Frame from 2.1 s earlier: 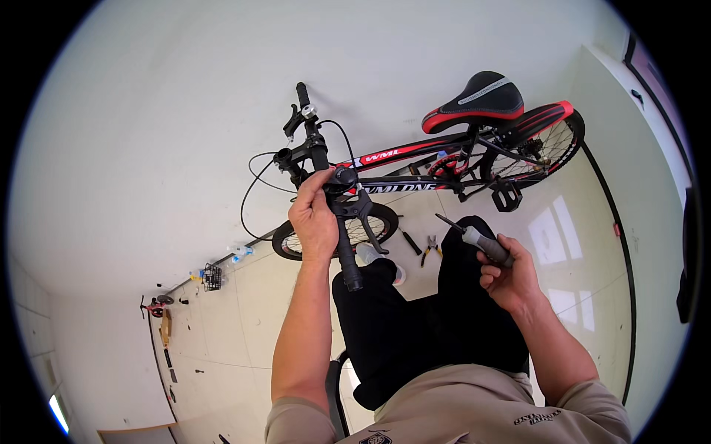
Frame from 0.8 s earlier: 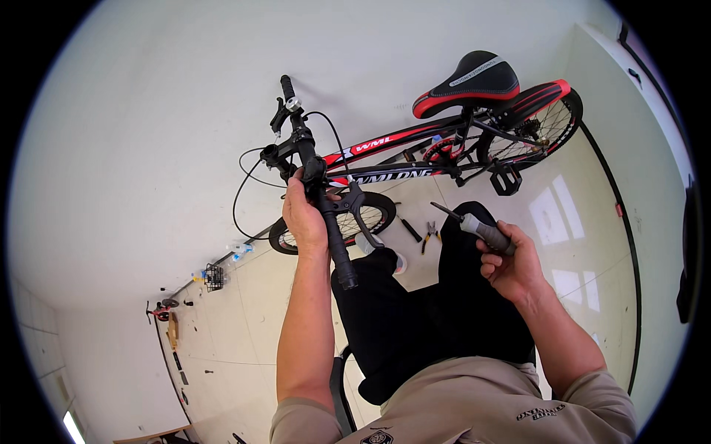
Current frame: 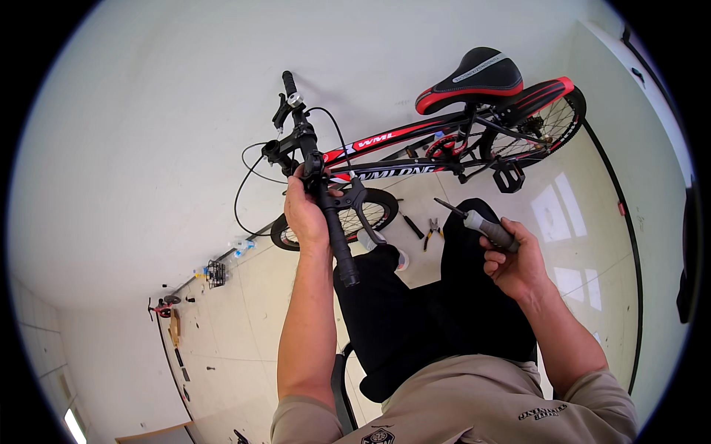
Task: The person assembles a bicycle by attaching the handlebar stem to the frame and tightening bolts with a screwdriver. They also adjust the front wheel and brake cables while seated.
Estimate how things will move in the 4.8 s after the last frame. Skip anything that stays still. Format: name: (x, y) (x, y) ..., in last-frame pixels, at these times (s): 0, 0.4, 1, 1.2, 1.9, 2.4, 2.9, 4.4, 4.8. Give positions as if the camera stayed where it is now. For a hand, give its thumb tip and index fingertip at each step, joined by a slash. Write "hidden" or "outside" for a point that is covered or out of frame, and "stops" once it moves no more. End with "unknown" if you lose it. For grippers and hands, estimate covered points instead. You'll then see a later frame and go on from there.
gray-handled screwdriver: (484, 228) (486, 227) (486, 228) (488, 226) (510, 214) (521, 227) (500, 220) (492, 228) (476, 238)
left hand: (290, 177)/(312, 161) (290, 176)/(298, 164) (293, 176)/(309, 166) (295, 173)/(313, 164) (319, 153)/(328, 147) (320, 157)/(327, 152) (300, 167)/(325, 173) (299, 290)/(302, 280) (330, 276)/(313, 266)
right hand: (506, 219)/(494, 228) (507, 217)/(493, 228) (506, 220)/(494, 230) (509, 218)/(496, 228) (519, 202)/(501, 207) (514, 208)/(501, 210) (512, 212)/(501, 222) (510, 218)/(497, 228) (492, 231)/(480, 234)

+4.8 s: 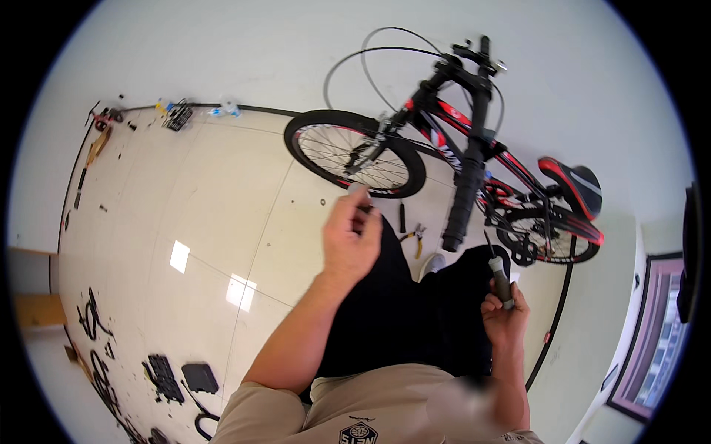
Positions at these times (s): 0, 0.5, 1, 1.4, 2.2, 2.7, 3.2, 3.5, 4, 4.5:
gray-handled screwdriver: (500, 277) (389, 232) (383, 228) (376, 226) (390, 230) (386, 229) (385, 236) (387, 237) (400, 245) (409, 234)
left hand: (376, 211)/(368, 188) (359, 202)/(374, 199) (351, 198)/(369, 199) (338, 196)/(361, 196) (352, 198)/(369, 196) (352, 196)/(369, 193) (340, 196)/(354, 186) (336, 197)/(348, 190) (341, 192)/(354, 195) (361, 191)/(376, 195)
right hand: (516, 283)/(505, 277) (407, 243)/(403, 228) (414, 240)/(400, 238) (402, 249)/(397, 242) (424, 237)/(397, 251) (410, 246)/(403, 246) (415, 252)/(410, 252) (420, 253)/(413, 253) (422, 257)/(420, 259) (435, 246)/(424, 242)

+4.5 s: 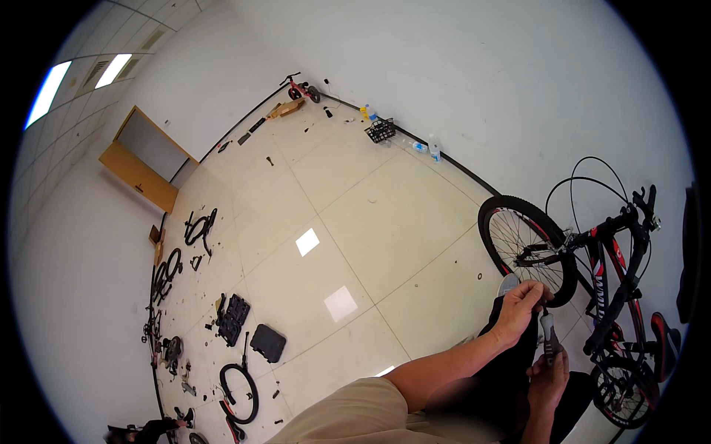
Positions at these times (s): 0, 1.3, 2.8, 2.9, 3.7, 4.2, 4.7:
gray-handled screwdriver: (549, 334) (552, 336) (554, 337) (552, 336) (556, 339) (541, 323) (540, 317)
left hand: (540, 285)/(547, 293) (545, 287)/(548, 290) (542, 286)/(545, 293) (540, 285)/(544, 292) (545, 286)/(544, 290) (524, 272)/(526, 279) (518, 264)/(521, 273)
right hand: (562, 352)/(554, 346) (560, 352)/(553, 345) (562, 354)/(557, 346) (560, 353)/(557, 342) (564, 356)/(561, 345) (551, 341)/(550, 330) (550, 330)/(544, 326)

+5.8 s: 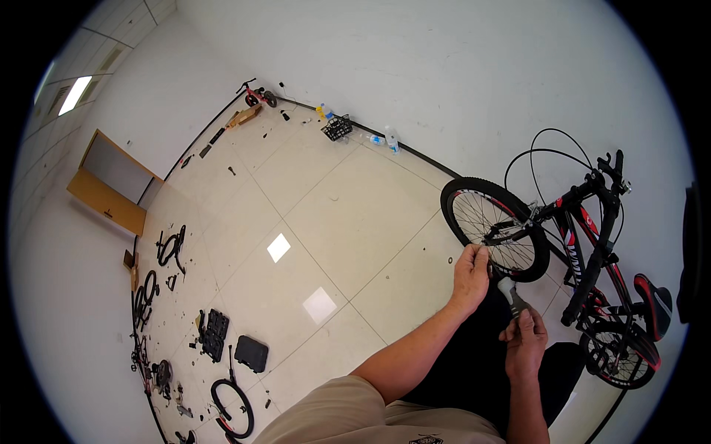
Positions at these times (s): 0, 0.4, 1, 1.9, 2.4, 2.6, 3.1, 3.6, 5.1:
gray-handled screwdriver: (514, 297) (515, 299) (524, 308) (579, 352) stops
left hand: (484, 247)/(489, 257) (485, 249)/(490, 258) (473, 239)/(470, 245) (536, 246)/(525, 225) (574, 267)/(578, 219) (576, 268)/(579, 220) (578, 265)/(574, 246) (578, 259)/(575, 250) (587, 234)/(573, 245)
right hand: (526, 311)/(521, 304) (532, 311)/(523, 312) (541, 322)/(532, 315) (583, 367)/(577, 363) (581, 371)/(579, 359) (581, 372)/(580, 359) (582, 371)/(581, 360) (583, 371)/(582, 356) (583, 370)/(581, 352)

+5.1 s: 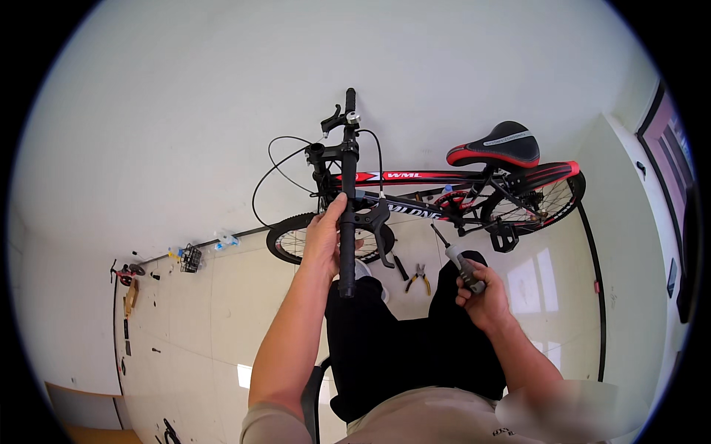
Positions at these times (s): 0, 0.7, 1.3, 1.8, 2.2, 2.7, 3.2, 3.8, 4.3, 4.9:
gray-handled screwdriver: (461, 265) (432, 247) (423, 241) (422, 217) (427, 191) (437, 179) (441, 180) (438, 197) (434, 214) (433, 196)
left hand: (345, 197)/(351, 212) (351, 189)/(365, 192) (339, 190)/(359, 189) (334, 191)/(358, 192) (365, 183)/(372, 176) (372, 181)/(379, 172) (375, 178)/(385, 171) (367, 202)/(379, 199) (359, 204)/(365, 197) (360, 200)/(366, 195)
right hand: (477, 272)/(463, 260) (448, 263)/(438, 242) (434, 253)/(426, 237) (423, 230)/(418, 223) (412, 188)/(412, 195) (420, 180)/(414, 182) (423, 183)/(415, 183) (403, 197)/(396, 197) (417, 225)/(420, 214) (451, 202)/(453, 174)

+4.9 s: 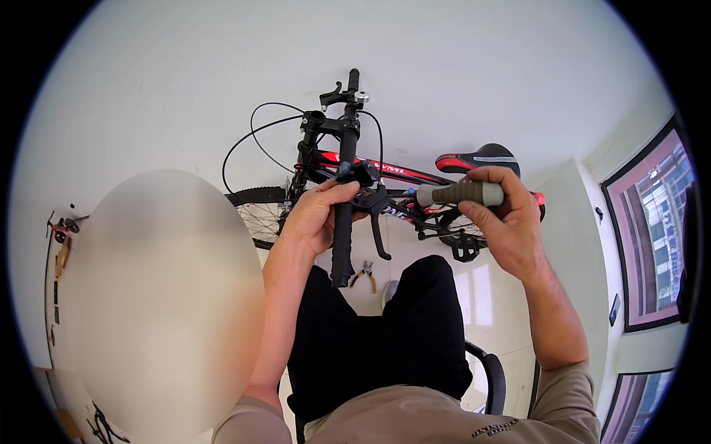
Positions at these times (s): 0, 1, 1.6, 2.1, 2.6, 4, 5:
gray-handled screwdriver: (447, 194) (422, 184) (412, 167) (396, 157) stops
right hand: (464, 204)/(470, 178) (439, 186)/(444, 162) (420, 168)/(421, 141) (396, 153)/(401, 127) (397, 151)/(415, 136) (393, 153)/(418, 141) (393, 155)/(413, 131)

